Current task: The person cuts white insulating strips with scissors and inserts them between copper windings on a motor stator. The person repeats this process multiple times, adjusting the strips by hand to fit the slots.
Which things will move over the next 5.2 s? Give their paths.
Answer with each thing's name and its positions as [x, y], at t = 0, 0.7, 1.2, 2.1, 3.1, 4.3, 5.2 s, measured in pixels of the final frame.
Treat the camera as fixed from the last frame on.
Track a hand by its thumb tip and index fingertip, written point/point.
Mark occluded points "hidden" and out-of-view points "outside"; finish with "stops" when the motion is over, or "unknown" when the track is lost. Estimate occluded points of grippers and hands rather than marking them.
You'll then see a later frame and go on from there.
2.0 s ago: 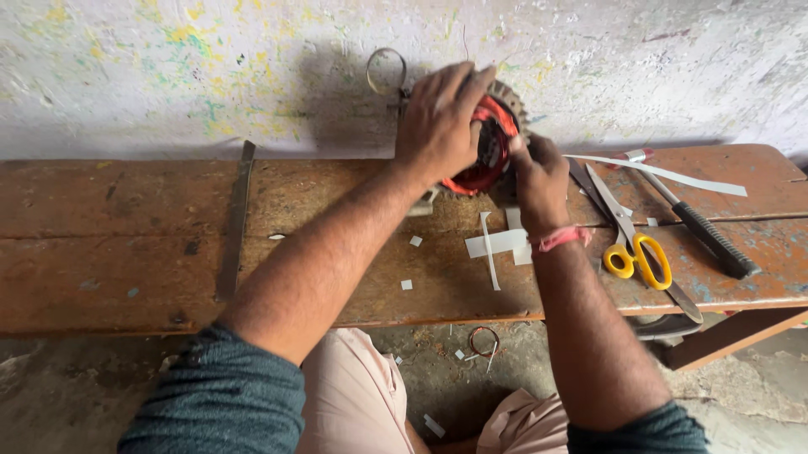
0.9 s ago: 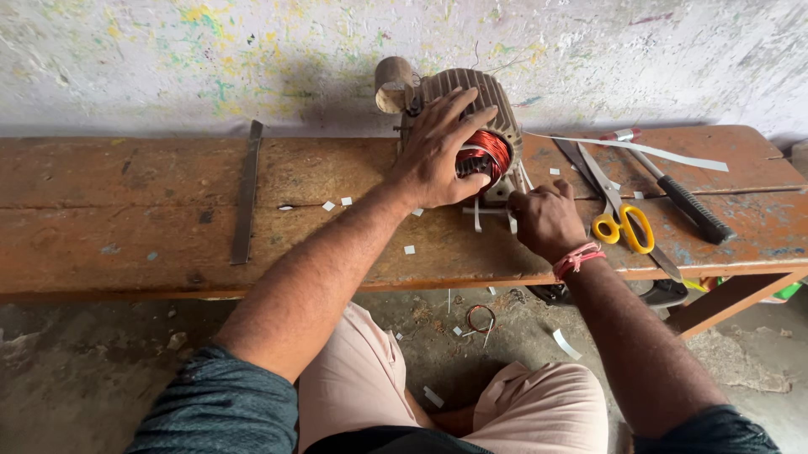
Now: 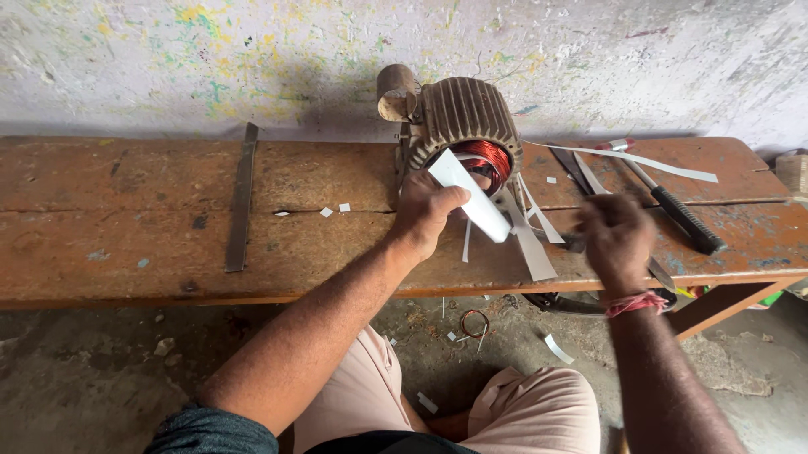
yellow-handled scissors: [598, 192] [626, 220] [535, 216] [534, 216] [555, 226] [528, 191] [523, 217]
short wide white insulating strip: [470, 195] [488, 202] [500, 184] [502, 173] [498, 170] [455, 124] [487, 123]
left hand: [464, 195]/[473, 182] [483, 206]/[477, 171] [498, 186]/[500, 150] [497, 175]/[511, 154] [489, 179]/[520, 154] [493, 130]/[491, 131] [529, 134]/[526, 131]
right hand: [588, 211]/[589, 208] [629, 210]/[630, 199] [555, 272]/[528, 235] [549, 264]/[528, 221] [576, 278]/[555, 237] [514, 228]/[505, 187] [494, 273]/[503, 223]

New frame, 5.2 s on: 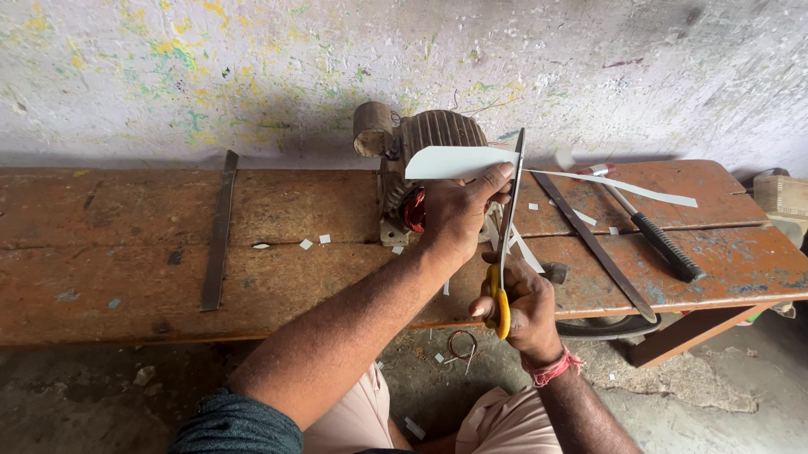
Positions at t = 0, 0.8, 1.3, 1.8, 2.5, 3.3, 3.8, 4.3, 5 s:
yellow-handled scissors: [502, 252] [517, 259] [579, 228] stops
short wide white insulating strip: [462, 161] [473, 164] [438, 158] [415, 204] [419, 224] [413, 211] [414, 217] [427, 241] [434, 238]
left hand: [505, 171]/[503, 166] [497, 198]/[505, 187] [472, 195]/[471, 185] [407, 238]/[391, 244] [409, 253]/[407, 255] [410, 214]/[404, 222] [416, 216]/[410, 220] [424, 222]/[418, 231] [431, 252]/[427, 242]
right hand: [474, 309]/[484, 255] [502, 323]/[497, 266] [549, 255]/[576, 236] [563, 246]/[581, 242] [420, 253]/[415, 249] [433, 254]/[428, 252] [435, 254]/[429, 254] [445, 249]/[440, 249] [473, 241]/[468, 233]

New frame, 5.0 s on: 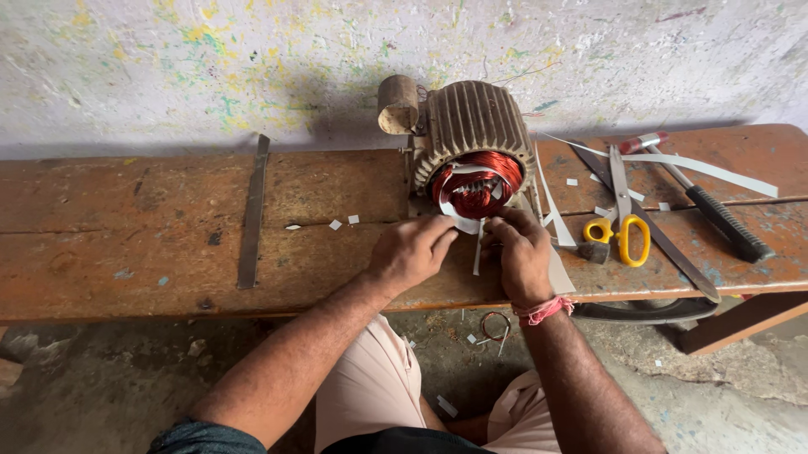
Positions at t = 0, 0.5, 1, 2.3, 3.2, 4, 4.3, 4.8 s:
short wide white insulating strip: [457, 219] [454, 218] [449, 216] [446, 213] [443, 207] stops
left hand: [454, 234]/[450, 223] [457, 223]/[455, 223] [453, 224]/[450, 227] [459, 218]/[467, 225] [454, 219]/[448, 224] [442, 201]/[432, 211] [456, 212]/[443, 215] [460, 214]/[441, 220]
right hand: [499, 222]/[495, 213] [499, 224]/[489, 211] [505, 231]/[494, 211] [506, 239]/[487, 212] [497, 232]/[492, 217] [492, 243]/[492, 221] [497, 240]/[498, 219] [499, 236]/[498, 222]

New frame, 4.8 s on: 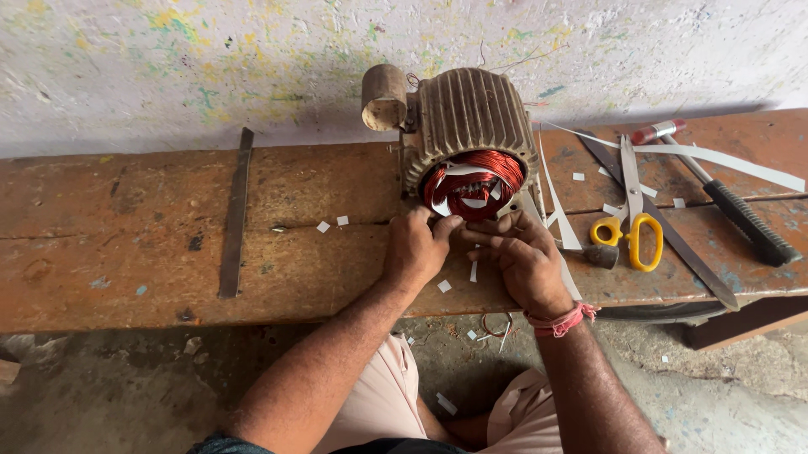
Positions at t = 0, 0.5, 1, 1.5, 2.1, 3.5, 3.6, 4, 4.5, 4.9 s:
left hand: [459, 216]/[440, 222] [451, 213]/[429, 221] [442, 203]/[425, 209] [446, 210]/[432, 205] [450, 217]/[424, 166] [463, 194]/[453, 162] [461, 195]/[450, 158] [459, 201]/[448, 157] [478, 172]/[462, 166] [471, 167]/[455, 169]
right hand: [501, 240]/[499, 225] [490, 230]/[497, 228] [450, 234]/[472, 194] [461, 215]/[468, 196] [480, 224]/[492, 234] [479, 213]/[496, 222] [482, 215]/[500, 221] [501, 202]/[511, 205] [508, 200]/[510, 199] [495, 174]/[537, 128]

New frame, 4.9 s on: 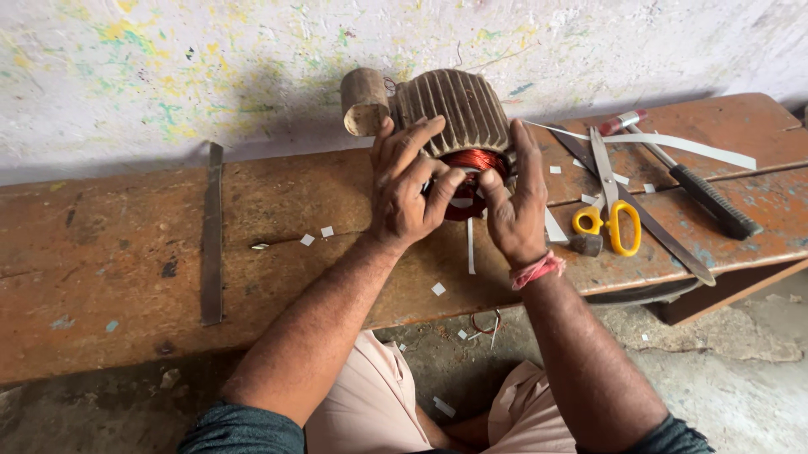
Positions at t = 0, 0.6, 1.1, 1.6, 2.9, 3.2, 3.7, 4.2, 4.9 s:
yellow-handled scissors: [610, 190] [610, 190] [610, 190] [610, 190] [610, 190] [610, 190] [610, 190] [614, 196] [550, 234]
long tapered white insulating strip: [558, 271] [558, 271] [558, 271] [558, 271] [558, 271] [538, 240] [559, 230] [457, 187] [444, 145]
left hand: [461, 168]/[444, 171] [454, 170]/[436, 182] [450, 172]/[438, 182] [446, 231]/[427, 162] [430, 213]/[422, 166] [428, 215]/[414, 169] [521, 284]/[515, 243] [437, 185]/[439, 182] [433, 128]/[441, 133]
right hand: [484, 174]/[521, 125] [479, 171]/[511, 124] [493, 170]/[520, 128] [450, 234]/[543, 135] [529, 204]/[568, 160] [541, 232]/[545, 216] [544, 229]/[544, 225] [592, 223]/[623, 221] [557, 292]/[530, 244]

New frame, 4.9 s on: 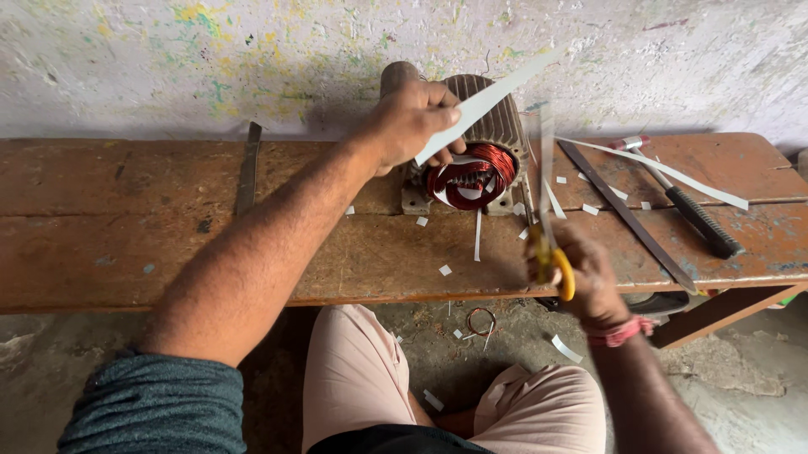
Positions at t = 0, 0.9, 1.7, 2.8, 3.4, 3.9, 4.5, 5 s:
yellow-handled scissors: [545, 221] [513, 209] [521, 206] [530, 197] [526, 185] [533, 198] [572, 171] [558, 166]
long tapered white insulating strip: [470, 112] [494, 119] [506, 117] [511, 95] [507, 95] [511, 101] [525, 134] [513, 151]
left hand: [456, 115]/[461, 121] [481, 110]/[497, 114] [496, 107]/[510, 115] [523, 119]/[520, 109] [518, 121]/[515, 113] [522, 129]/[520, 115] [525, 161]/[523, 152] [522, 141]/[518, 142]
right hand: [547, 266]/[527, 228] [516, 268]/[512, 217] [523, 267]/[520, 218] [530, 257]/[516, 204] [514, 243]/[511, 193] [522, 252]/[522, 207] [541, 210]/[558, 176] [527, 203]/[545, 167]

